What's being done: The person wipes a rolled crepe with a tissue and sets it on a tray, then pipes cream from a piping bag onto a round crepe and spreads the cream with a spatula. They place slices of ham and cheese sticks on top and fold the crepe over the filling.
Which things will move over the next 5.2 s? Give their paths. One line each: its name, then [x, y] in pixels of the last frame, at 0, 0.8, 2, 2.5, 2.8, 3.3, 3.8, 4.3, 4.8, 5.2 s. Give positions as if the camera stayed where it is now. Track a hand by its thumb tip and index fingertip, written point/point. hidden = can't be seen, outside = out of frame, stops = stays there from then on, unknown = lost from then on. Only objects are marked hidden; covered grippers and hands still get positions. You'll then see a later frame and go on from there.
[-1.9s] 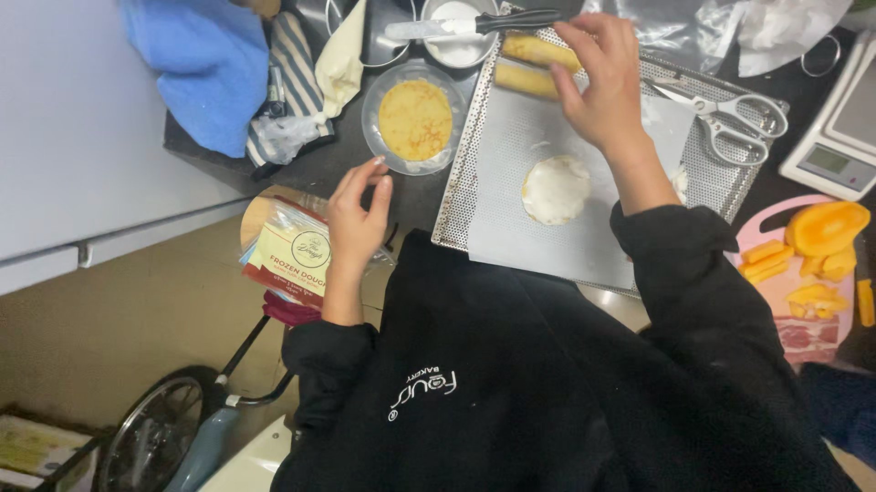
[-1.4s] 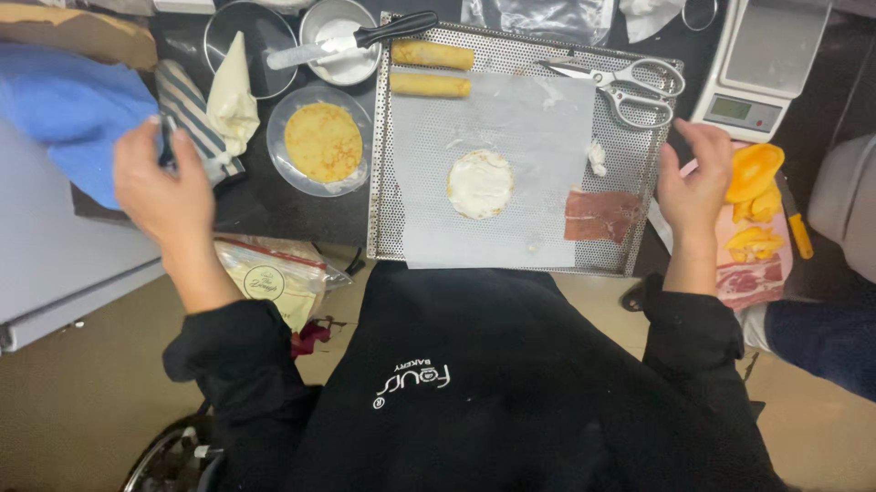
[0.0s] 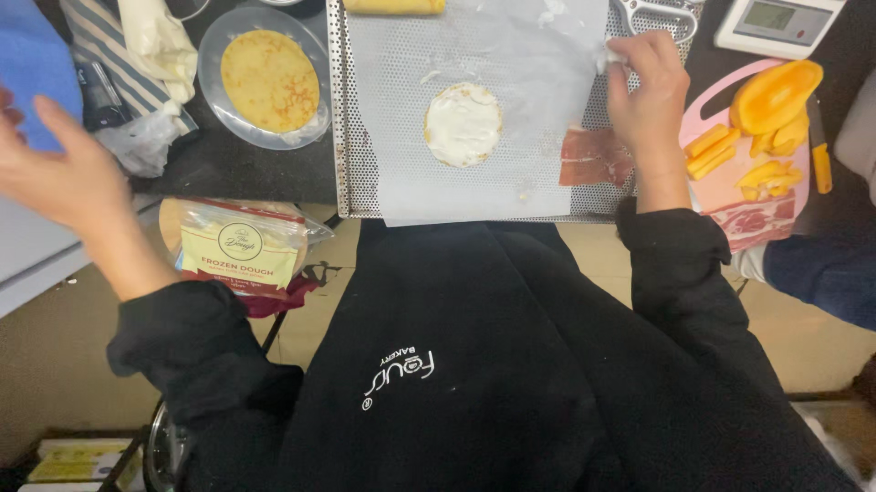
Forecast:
crumpled white tissue: [606, 56] [608, 29] [603, 26] [610, 37] [610, 37] [610, 37] hidden hidden hidden hidden
kitchen scissors with grey handles: [652, 12] [652, 12] [652, 12] [636, 132] [629, 181] [621, 241] [599, 254] [603, 244] [608, 243] [612, 232]
large slice of ham: [597, 157] [597, 157] [597, 157] [597, 157] [597, 157] [597, 157] [597, 157] [597, 157] [608, 134] [610, 132]
right hand: [624, 70]/[621, 48] [527, 114]/[514, 62] [611, 34]/[613, 20] unknown

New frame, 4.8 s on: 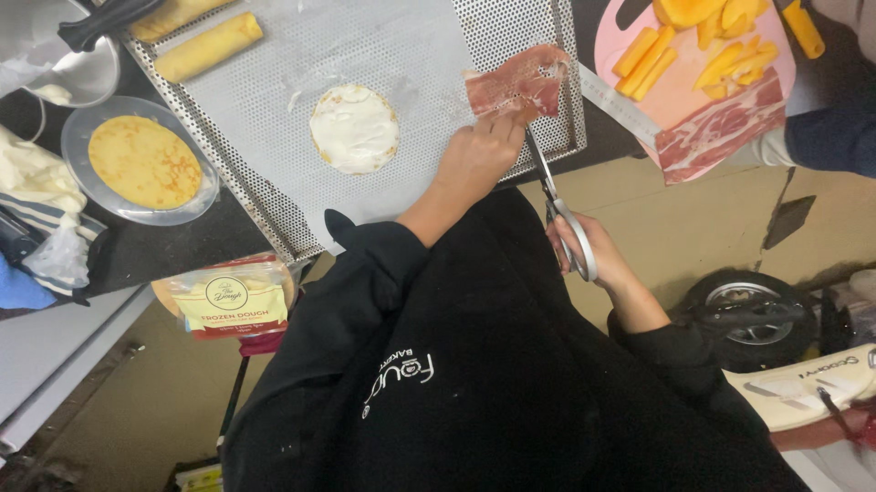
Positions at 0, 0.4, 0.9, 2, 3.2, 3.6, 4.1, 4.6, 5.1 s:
kitchen scissors with grey handles: [556, 202] [555, 192] [554, 191] [559, 182] [553, 168] [549, 163] [547, 162] [548, 157] [550, 166]
large slice of ham: [519, 85] [520, 83] [520, 82] [521, 83] [533, 76] stops
left hand: [505, 138]/[516, 118] [506, 141]/[510, 130] [507, 138]/[511, 127] [502, 141]/[500, 138] [506, 77]/[512, 65] [502, 93]/[524, 74] [511, 98]/[531, 77] [507, 111]/[535, 98] [504, 114]/[542, 49]
right hand: [557, 218]/[549, 237] [555, 207]/[549, 225] [556, 206]/[551, 226] [564, 194]/[555, 218] [560, 184]/[548, 205] [556, 182]/[543, 199] [553, 180]/[545, 196] [555, 173]/[551, 193] [554, 189]/[554, 198]

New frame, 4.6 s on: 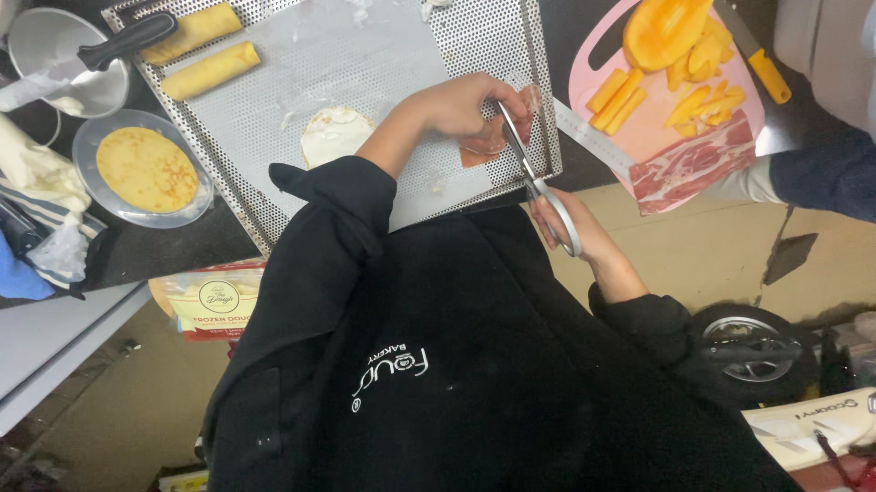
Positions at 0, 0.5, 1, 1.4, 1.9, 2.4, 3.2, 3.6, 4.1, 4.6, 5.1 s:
kitchen scissors with grey handles: [532, 182] [535, 190] [563, 112] [537, 109] [621, 85] [644, 139] [624, 219] [628, 215] [633, 213] stops
small orange-pink piece of ham: [478, 156] [478, 156] [506, 131] [505, 133] [529, 149] [545, 163] [611, 126] [613, 129] [615, 139] stops
small dark pink piece of ham: hidden [475, 136] [464, 106] [452, 75] stops
left hand: [492, 137]/[519, 127] [490, 139]/[527, 82] [494, 140]/[520, 76] [483, 140]/[485, 55] [514, 147]/[526, 118] [549, 160]/[550, 155] [618, 139]/[624, 120] [624, 143]/[629, 125] [629, 140]/[627, 140] [633, 139]/[627, 139] [626, 144]/[630, 136]
right hand: [538, 197]/[535, 216] [538, 212]/[539, 221] [501, 162]/[531, 142] [495, 145]/[525, 123] [541, 146]/[570, 125] [563, 168]/[594, 164] [589, 245]/[596, 233] [592, 243]/[602, 237] [596, 241]/[606, 236] [598, 241]/[607, 240] [605, 236]/[609, 240]

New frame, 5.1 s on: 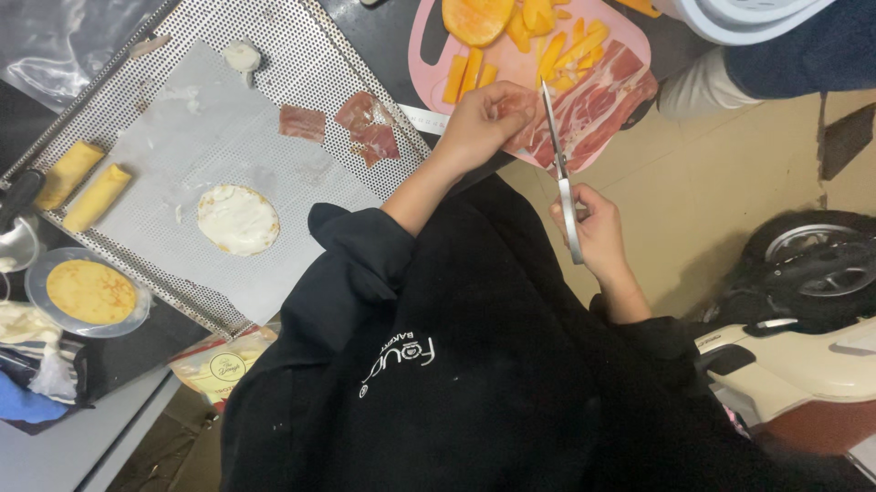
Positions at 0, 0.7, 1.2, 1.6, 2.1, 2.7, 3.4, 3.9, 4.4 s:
kitchen scissors with grey handles: [563, 174] [554, 176] [571, 169] [573, 151] [345, 54] [241, 71] stops
small orange-pink piece of ham: [520, 115] [518, 115] [511, 121] [441, 186] [324, 241] [301, 224] [318, 191] [401, 45] hidden
left hand: [530, 112]/[534, 101] [530, 102]/[530, 108] [517, 113]/[523, 105] [437, 181]/[436, 172] [317, 246]/[307, 243] [285, 231]/[282, 219] [313, 198]/[310, 190] [349, 168]/[345, 157] [325, 157]/[319, 141]
right hand: [552, 207]/[558, 209] [544, 209]/[556, 203] [561, 192]/[562, 200] [588, 167]/[566, 185] [414, 50]/[410, 8] [307, 149]/[296, 137] [323, 180]/[319, 170] [403, 32]/[407, 27] outside

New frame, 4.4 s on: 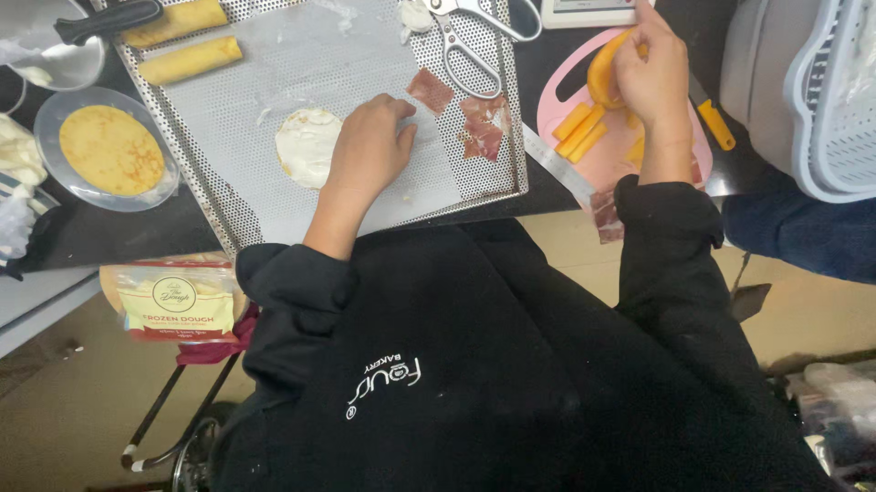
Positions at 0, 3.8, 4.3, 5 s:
small dark pink piece of ham: [430, 90] hidden hidden [417, 178]
left hand: [410, 131]/[410, 115] [388, 157]/[387, 148] [368, 167]/[368, 158] [406, 178]/[405, 158]

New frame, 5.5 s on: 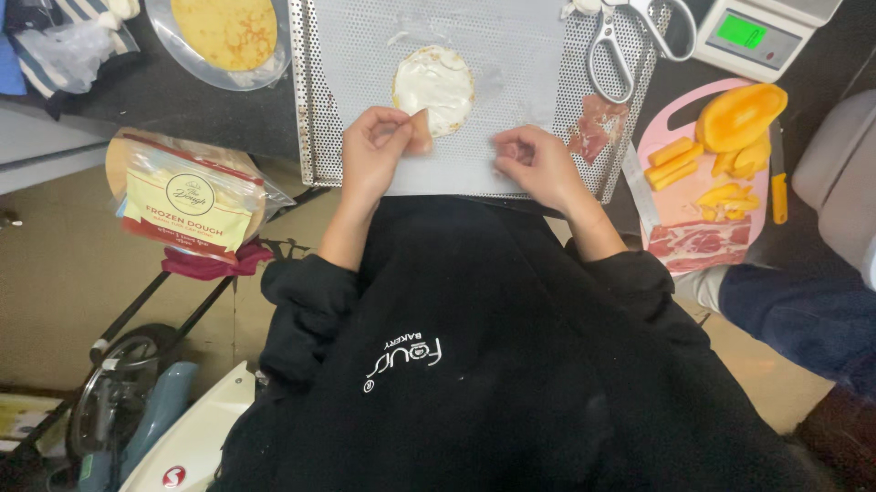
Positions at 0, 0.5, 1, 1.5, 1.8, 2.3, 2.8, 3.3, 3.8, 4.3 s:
small orange-pink piece of ham: [418, 133] [429, 113] [424, 111] [423, 96] stops
small dark pink piece of ham: [508, 153] [503, 152] [494, 141] [464, 125] [453, 107] [452, 101] stops
left hand: [409, 127]/[407, 117] [430, 107]/[430, 103] [425, 98]/[422, 92] [448, 114]/[453, 117] [446, 109]/[445, 99] [443, 105]/[431, 95] [427, 100]/[403, 94] [426, 111]/[421, 98] stops
right hand: [499, 165]/[495, 145] [513, 149]/[517, 145] [505, 144]/[504, 137] [484, 124]/[482, 105] [468, 107]/[469, 91] [474, 100]/[472, 77] [452, 112]/[448, 88] [453, 116]/[447, 92] [457, 117]/[454, 91] [463, 116]/[461, 90]

